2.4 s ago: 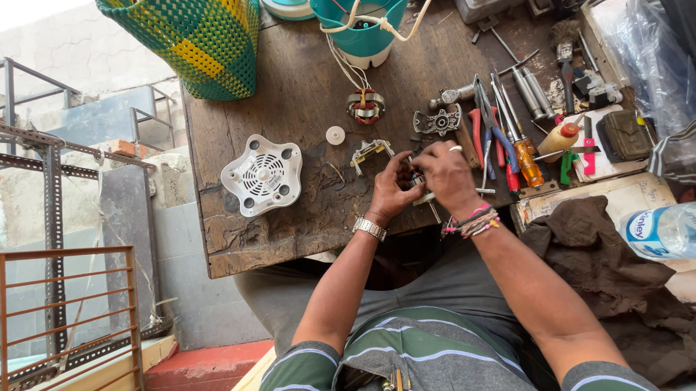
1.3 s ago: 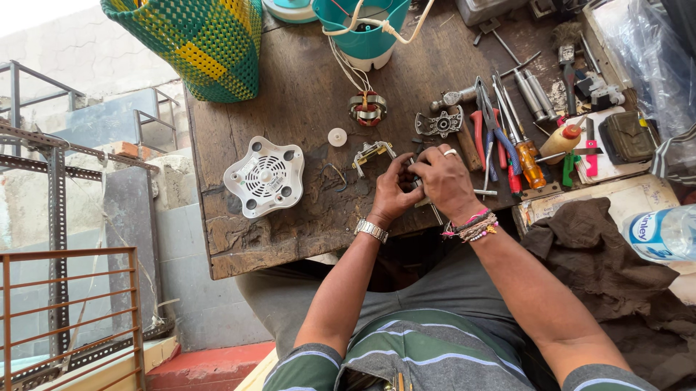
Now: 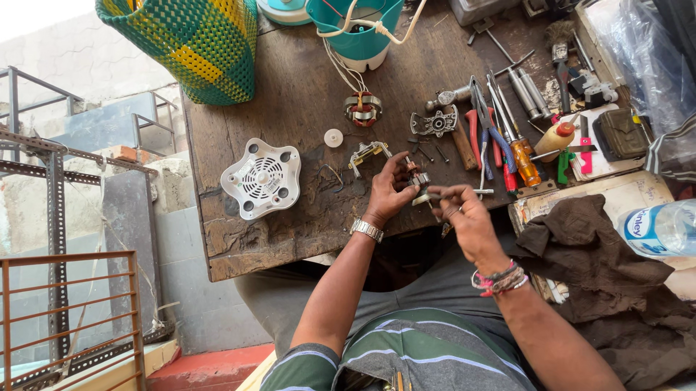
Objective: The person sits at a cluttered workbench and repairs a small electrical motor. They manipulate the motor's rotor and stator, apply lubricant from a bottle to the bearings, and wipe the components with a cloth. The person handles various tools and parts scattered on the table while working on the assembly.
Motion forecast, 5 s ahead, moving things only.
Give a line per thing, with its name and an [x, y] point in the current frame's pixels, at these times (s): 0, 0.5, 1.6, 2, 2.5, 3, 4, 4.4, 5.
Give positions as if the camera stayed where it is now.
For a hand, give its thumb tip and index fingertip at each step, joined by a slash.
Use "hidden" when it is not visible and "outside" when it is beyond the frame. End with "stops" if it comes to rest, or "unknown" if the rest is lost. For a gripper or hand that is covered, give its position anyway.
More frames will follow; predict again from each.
small dark piece of sandpaper: [445, 203] [452, 171] [417, 168] [405, 173] [403, 175] [403, 175] [406, 175] [420, 170] [417, 168]
right hand: [444, 201]/[442, 196] [454, 174]/[453, 168] [427, 168]/[417, 161] [420, 172]/[408, 165] [416, 176]/[406, 169] [415, 177]/[405, 170] [420, 172]/[409, 168] [429, 165]/[421, 162] [426, 167]/[420, 161]

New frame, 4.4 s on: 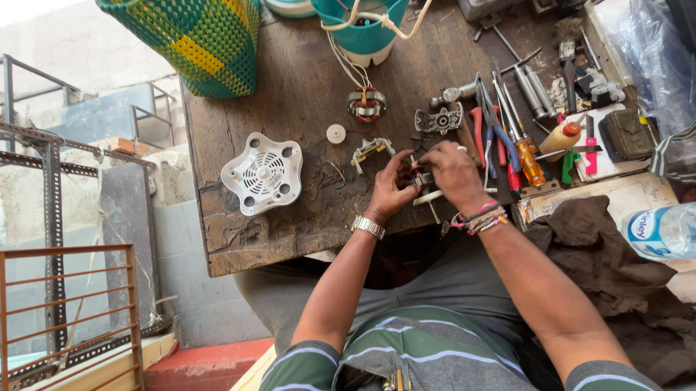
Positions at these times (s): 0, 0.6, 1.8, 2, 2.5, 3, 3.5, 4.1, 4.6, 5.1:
small dark piece of sandpaper: [423, 167] [420, 165] [424, 167] [405, 172] [404, 174] [405, 175] [407, 174] [405, 173] [405, 173] [449, 189]
right hand: [432, 163]/[423, 160] [429, 165]/[423, 159] [434, 163]/[425, 159] [418, 171]/[409, 165] [416, 175]/[409, 170] [418, 177]/[410, 169] [420, 175]/[411, 170] [419, 169]/[410, 163] [416, 173]/[408, 166] [450, 189]/[447, 185]

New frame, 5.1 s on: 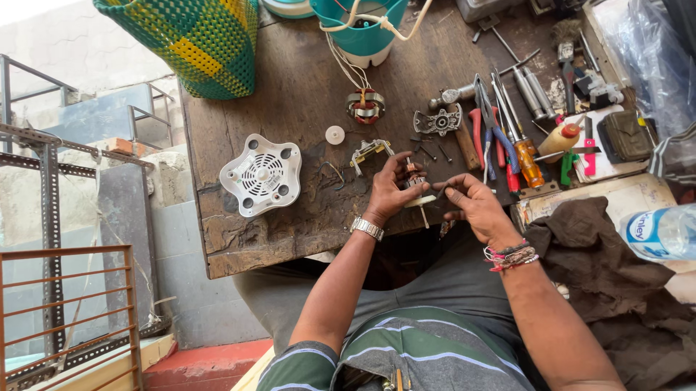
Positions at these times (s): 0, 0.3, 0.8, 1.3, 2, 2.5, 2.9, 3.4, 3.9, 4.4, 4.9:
small dark piece of sandpaper: [448, 190] [446, 193] [458, 188] [463, 173] [466, 165] [448, 185] [435, 192] [424, 164] [422, 167] stops
right hand: [450, 191]/[447, 187] [450, 191]/[446, 188] [467, 179]/[462, 178] [453, 176]/[452, 171] [462, 167]/[455, 162] [453, 181]/[447, 179] [437, 191]/[435, 187] [427, 164]/[427, 156] [431, 162]/[422, 156] stops

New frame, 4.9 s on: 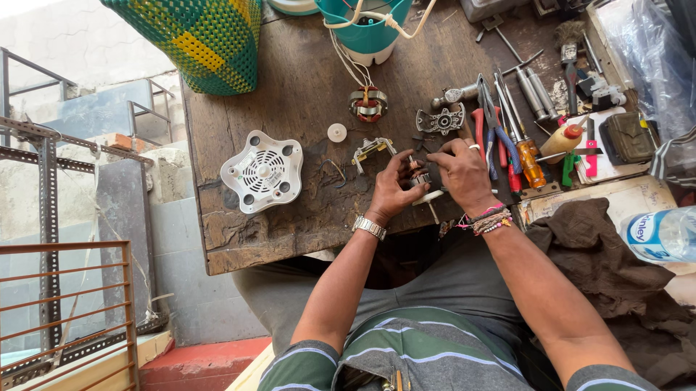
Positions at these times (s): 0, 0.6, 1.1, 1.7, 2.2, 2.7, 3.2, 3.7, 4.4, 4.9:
small dark piece of sandpaper: [431, 169] [417, 169] [429, 165] [428, 166] [424, 168] [421, 168] [423, 168] [418, 170] [423, 169] [424, 169]
right hand: [440, 164]/[429, 155] [429, 168]/[417, 162] [440, 162]/[429, 157] [438, 159]/[426, 157] [435, 165]/[426, 163] [428, 165]/[422, 160] [432, 167]/[425, 162] [427, 173]/[420, 162] [434, 168]/[423, 162] [436, 166]/[427, 160]

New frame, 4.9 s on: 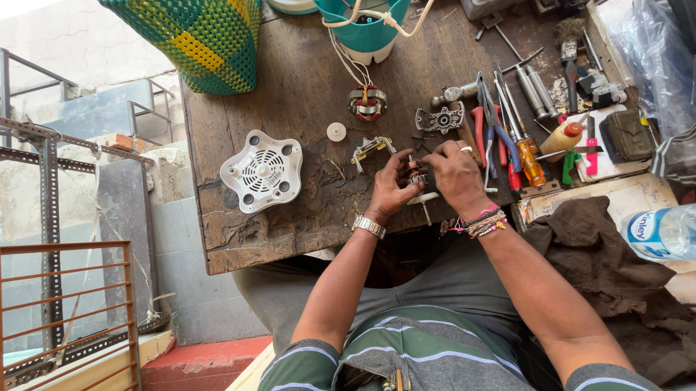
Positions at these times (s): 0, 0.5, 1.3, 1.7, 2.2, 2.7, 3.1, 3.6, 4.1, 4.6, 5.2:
small dark piece of sandpaper: [423, 167] [425, 168] [450, 188] [450, 192] [445, 192] [430, 167] [421, 169] [419, 168] [423, 168] [427, 166] [419, 167]
right hand: [435, 165]/[426, 159] [437, 165]/[426, 158] [449, 188]/[447, 184] [452, 189]/[449, 185] [448, 193]/[445, 190] [433, 165]/[429, 158] [431, 166]/[421, 161] [430, 164]/[420, 159] [432, 168]/[424, 161] [431, 163]/[428, 158] [426, 167]/[420, 161]

